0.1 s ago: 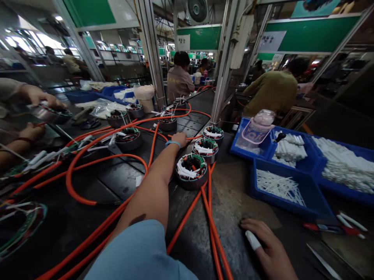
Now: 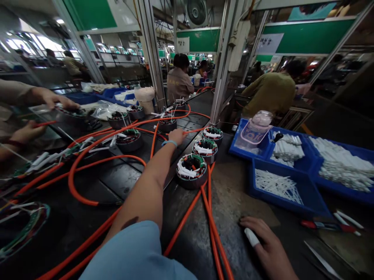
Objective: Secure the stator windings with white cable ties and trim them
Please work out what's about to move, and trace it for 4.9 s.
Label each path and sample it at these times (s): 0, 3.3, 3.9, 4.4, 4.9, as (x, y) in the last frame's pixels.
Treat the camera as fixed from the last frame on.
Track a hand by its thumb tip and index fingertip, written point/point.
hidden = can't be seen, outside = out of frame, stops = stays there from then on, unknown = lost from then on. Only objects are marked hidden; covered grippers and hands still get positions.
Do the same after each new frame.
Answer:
wound stator with orange cable: (167, 124) (168, 144) (251, 241) (274, 250) (265, 245)
left hand: (188, 134)/(184, 134) (177, 149)/(172, 148) outside/(247, 259) outside outside

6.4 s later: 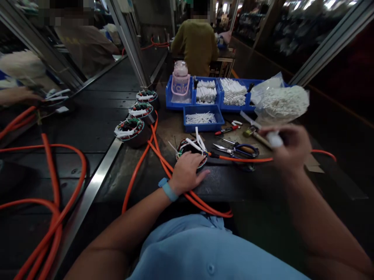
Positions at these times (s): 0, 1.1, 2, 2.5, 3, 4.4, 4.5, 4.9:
white cable tie: (250, 121) (201, 165) (200, 169) (199, 167) (198, 170) (200, 174) (200, 174) (198, 170)
left hand: (206, 171)/(204, 159) (204, 161)/(207, 159) (206, 161)/(209, 160) (210, 165)/(212, 164) (205, 170)/(200, 162) (203, 167)/(196, 164) (203, 167)/(197, 162) (192, 169)/(195, 152)
right hand: (271, 135)/(276, 132) (210, 170)/(210, 169) (206, 167)/(211, 164) (208, 169)/(212, 166) (220, 167)/(217, 171) (198, 155)/(201, 158) (197, 154)/(199, 156) (222, 162)/(217, 151)

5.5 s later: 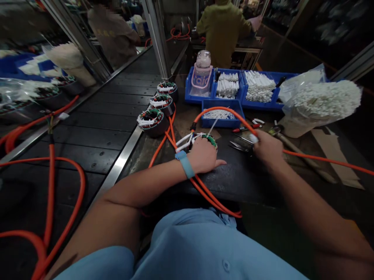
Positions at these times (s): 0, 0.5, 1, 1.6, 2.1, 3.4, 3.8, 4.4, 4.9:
wound stator with orange cable: (203, 148) (194, 147) (194, 149) stops
left hand: (222, 163)/(208, 153) (203, 161)/(207, 142) (187, 160)/(196, 149) (198, 162)/(198, 145) (194, 161)/(198, 144) (204, 172)/(196, 155) (205, 169)/(196, 156) (204, 167)/(195, 158) (193, 164)/(200, 150)
right hand: (256, 138)/(254, 134) (230, 141)/(228, 136) (207, 165)/(203, 152) (207, 154)/(206, 154) (204, 167)/(196, 160) (216, 160)/(202, 159) (206, 160)/(198, 162) (207, 163)/(198, 158) (208, 159)/(202, 145)

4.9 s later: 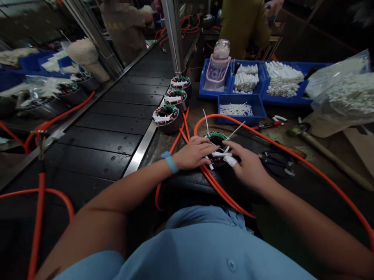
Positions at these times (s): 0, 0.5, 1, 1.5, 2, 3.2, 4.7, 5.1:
left hand: (213, 163)/(219, 148) (219, 159)/(220, 153) (217, 164)/(222, 146) (217, 164)/(220, 143) (215, 164)/(223, 141) (213, 159)/(222, 140) (219, 164)/(218, 155) (221, 159)/(216, 157)
right hand: (229, 158)/(223, 144) (232, 164)/(222, 152) (231, 167)/(222, 158) (232, 171)/(225, 162) (221, 178)/(219, 165) (213, 161)/(211, 159) (229, 158)/(221, 151) (226, 152)/(220, 152)

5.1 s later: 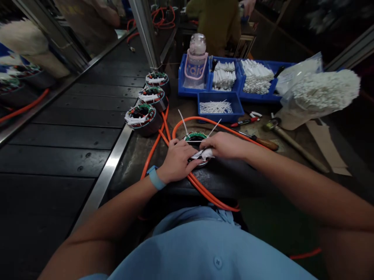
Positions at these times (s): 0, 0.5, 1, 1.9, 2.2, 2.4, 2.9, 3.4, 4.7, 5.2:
white insulating sleeve: hidden hidden hidden hidden hidden (245, 103) (217, 155) (200, 169) hidden hidden
left hand: (203, 162)/(198, 159) (201, 161)/(199, 157) (202, 161)/(200, 156) (201, 160)/(202, 154) (202, 160)/(202, 153) (202, 161)/(201, 153) (204, 170)/(200, 153) (200, 166)/(199, 154) (202, 170)/(204, 155) (205, 168)/(201, 160)

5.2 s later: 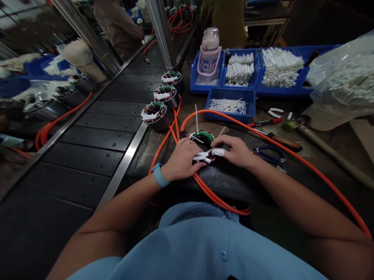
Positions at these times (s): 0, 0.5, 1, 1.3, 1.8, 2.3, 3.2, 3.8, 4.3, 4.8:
white cable tie: hidden hidden hidden hidden hidden hidden hidden hidden (358, 87) outside
left hand: (205, 165)/(203, 156) (206, 164)/(203, 157) (212, 162)/(204, 157) (211, 159)/(203, 158) (209, 158)/(205, 155) (206, 162)/(197, 160) (208, 164)/(202, 154) (209, 161)/(208, 152) (207, 158)/(206, 155) (207, 158)/(209, 154)
right hand: (214, 151)/(212, 151) (211, 154)/(208, 160) (218, 156)/(210, 156) (219, 152)/(212, 154) (211, 152)/(210, 154) (216, 158)/(210, 156) (212, 161)/(207, 157) (209, 156)/(211, 156) (348, 92)/(361, 79) (304, 114)/(301, 116)

